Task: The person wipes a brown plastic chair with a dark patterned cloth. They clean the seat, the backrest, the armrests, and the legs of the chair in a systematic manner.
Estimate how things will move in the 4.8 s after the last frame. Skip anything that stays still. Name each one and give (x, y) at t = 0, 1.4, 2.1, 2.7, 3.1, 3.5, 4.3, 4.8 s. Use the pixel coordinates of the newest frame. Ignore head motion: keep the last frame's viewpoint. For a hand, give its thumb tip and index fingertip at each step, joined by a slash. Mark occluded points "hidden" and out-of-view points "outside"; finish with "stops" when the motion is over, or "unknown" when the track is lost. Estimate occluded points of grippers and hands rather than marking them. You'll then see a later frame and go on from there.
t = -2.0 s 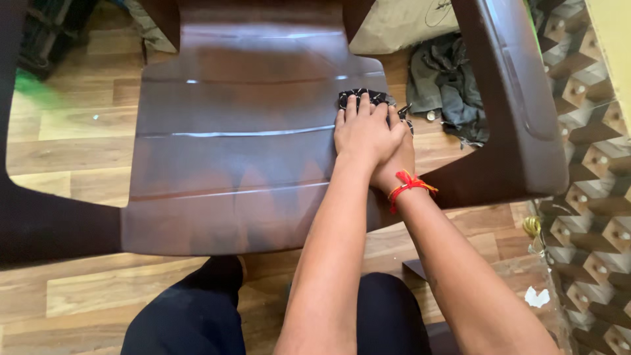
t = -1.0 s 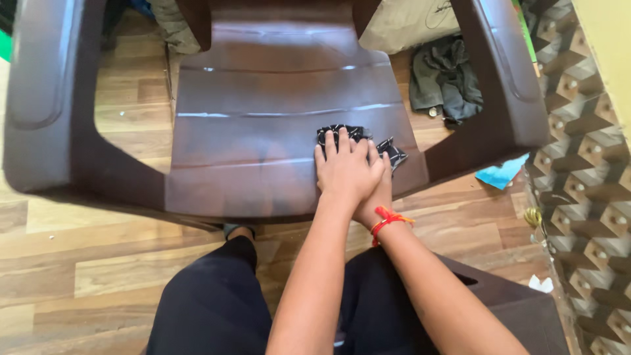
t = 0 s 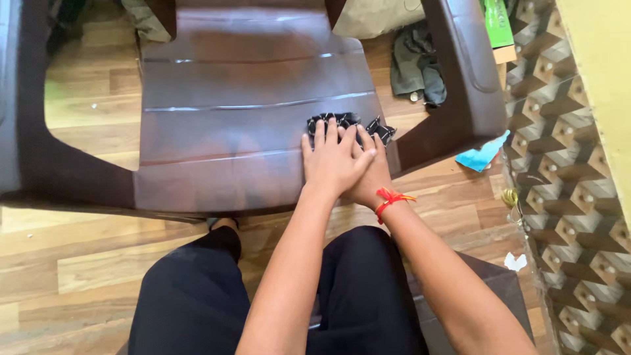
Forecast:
black checked cloth: (347, 130) (276, 151) (287, 156) (268, 141) (269, 122) (242, 149) (203, 143) (292, 144)
left hand: (371, 152)/(353, 125) (283, 174)/(241, 143) (305, 183)/(275, 135) (280, 151)/(252, 127) (280, 131)/(259, 109) (250, 161)/(230, 136) (209, 157)/(189, 130) (304, 158)/(283, 130)
right hand: (332, 180)/(334, 137) (313, 169)/(331, 131) (331, 160)/(325, 135) (281, 158)/(285, 124) (281, 140)/(284, 110) (254, 172)/(256, 144) (211, 169)/(210, 133) (304, 169)/(307, 138)

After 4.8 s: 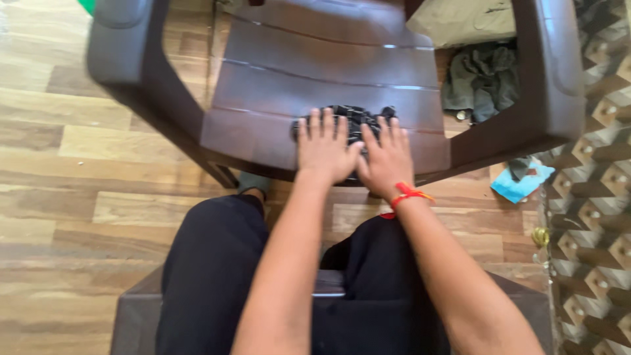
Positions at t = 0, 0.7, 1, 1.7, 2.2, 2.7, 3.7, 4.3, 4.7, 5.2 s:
black checked cloth: (350, 128) (349, 129) (279, 123) (275, 57) (297, 11) (299, 39) (322, 36) (356, 1) (362, 18) (379, 17)
left hand: (360, 142)/(342, 114) (355, 143)/(340, 114) (282, 142)/(270, 108) (277, 67)/(265, 40) (300, 23)/outside (301, 51)/(290, 20) (324, 50)/(314, 26) (359, 9)/outside (363, 27)/(352, 7) (381, 22)/(373, 9)
right hand: (358, 154)/(366, 124) (353, 155)/(364, 125) (281, 152)/(293, 121) (279, 82)/(290, 55) (300, 33)/(308, 12) (302, 63)/(309, 41) (325, 58)/(332, 38) (358, 20)/outside (362, 36)/(373, 15) (380, 33)/(394, 12)

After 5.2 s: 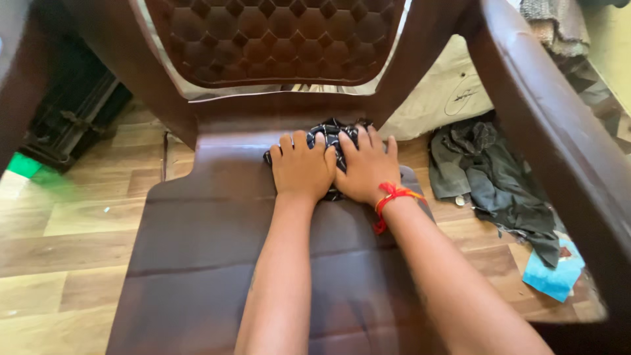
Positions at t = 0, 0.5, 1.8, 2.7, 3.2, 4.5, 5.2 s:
black checked cloth: (328, 144) (331, 151) (364, 222) (366, 184) (353, 305) (313, 322) (189, 309)
left hand: (331, 150)/(319, 135) (334, 163)/(322, 142) (365, 236)/(347, 203) (369, 192)/(350, 164) (360, 322)/(339, 276) (319, 343)/(299, 295) (188, 330)/(171, 285)
right hand: (333, 162)/(345, 133) (336, 173)/(345, 144) (367, 251)/(384, 207) (371, 205)/(388, 162) (359, 339)/(377, 288) outside/(330, 311) (197, 348)/(202, 301)

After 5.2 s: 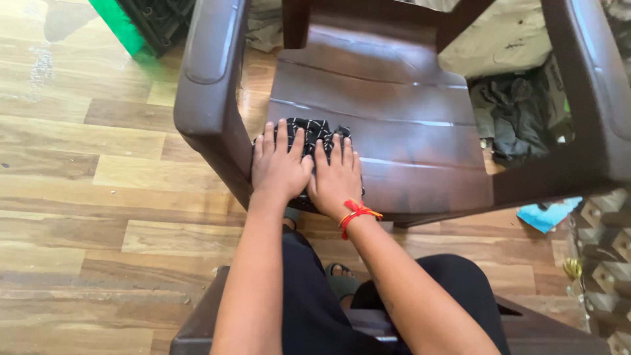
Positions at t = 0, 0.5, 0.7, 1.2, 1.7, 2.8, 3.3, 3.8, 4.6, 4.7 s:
black checked cloth: (311, 145) (314, 80) (324, 52) (333, 30) (361, 82) (397, 63) (402, 114) (358, 162) (422, 171) (441, 175)
left hand: (309, 158)/(298, 128) (315, 87)/(306, 65) (324, 56)/(314, 37) (333, 33)/(321, 21) (363, 90)/(353, 70) (397, 68)/(386, 50) (400, 121)/(388, 98) (356, 178)/(347, 147) (423, 185)/(404, 151) (443, 189)/(424, 153)
right hand: (311, 173)/(320, 142) (319, 102)/(329, 79) (325, 72)/(341, 50) (333, 50)/(345, 27) (362, 104)/(375, 76) (397, 80)/(412, 55) (400, 132)/(414, 104) (354, 193)/(372, 158) (421, 198)/(448, 161) (442, 200)/(469, 164)

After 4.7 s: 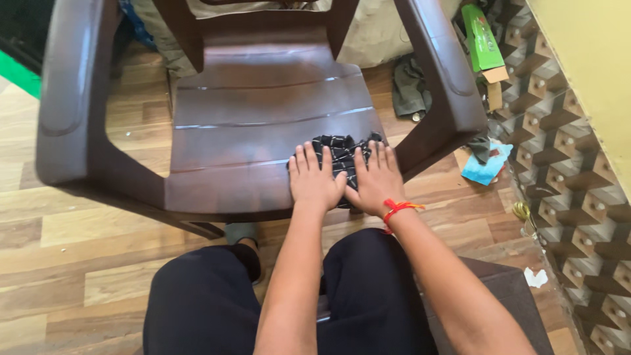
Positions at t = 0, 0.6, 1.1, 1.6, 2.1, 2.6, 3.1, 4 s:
black checked cloth: (339, 162) (343, 173) (239, 174) (211, 149) (198, 141) (191, 177) (105, 128) (140, 183)
left hand: (344, 173)/(323, 146) (339, 189)/(328, 160) (242, 195)/(225, 165) (213, 168)/(199, 140) (203, 145)/(191, 129) (96, 184)/(68, 157) (34, 124)/(24, 107) (24, 132)/(27, 111)
right hand: (344, 184)/(361, 147) (336, 198)/(365, 166) (240, 210)/(249, 167) (217, 176)/(216, 143) (201, 150)/(204, 134) (177, 174)/(175, 164) (108, 137)/(108, 122) (136, 154)/(131, 149)

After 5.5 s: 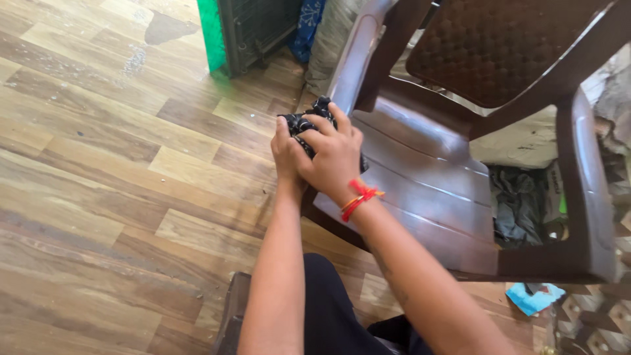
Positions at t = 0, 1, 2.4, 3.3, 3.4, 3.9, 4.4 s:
black checked cloth: (312, 126) (351, 80) (324, 125) (345, 31) (362, 11) outside outside
left hand: (277, 121)/(305, 123) (311, 129)/(321, 137) (313, 127)/(322, 125) (307, 67)/(324, 86) (322, 60)/(331, 84) (329, 56)/(336, 77) (341, 30)/(343, 51)
right hand: (294, 148)/(301, 141) (339, 84)/(341, 76) (304, 143)/(309, 140) (332, 47)/(334, 44) (347, 22)/(349, 20) (359, 5)/outside outside

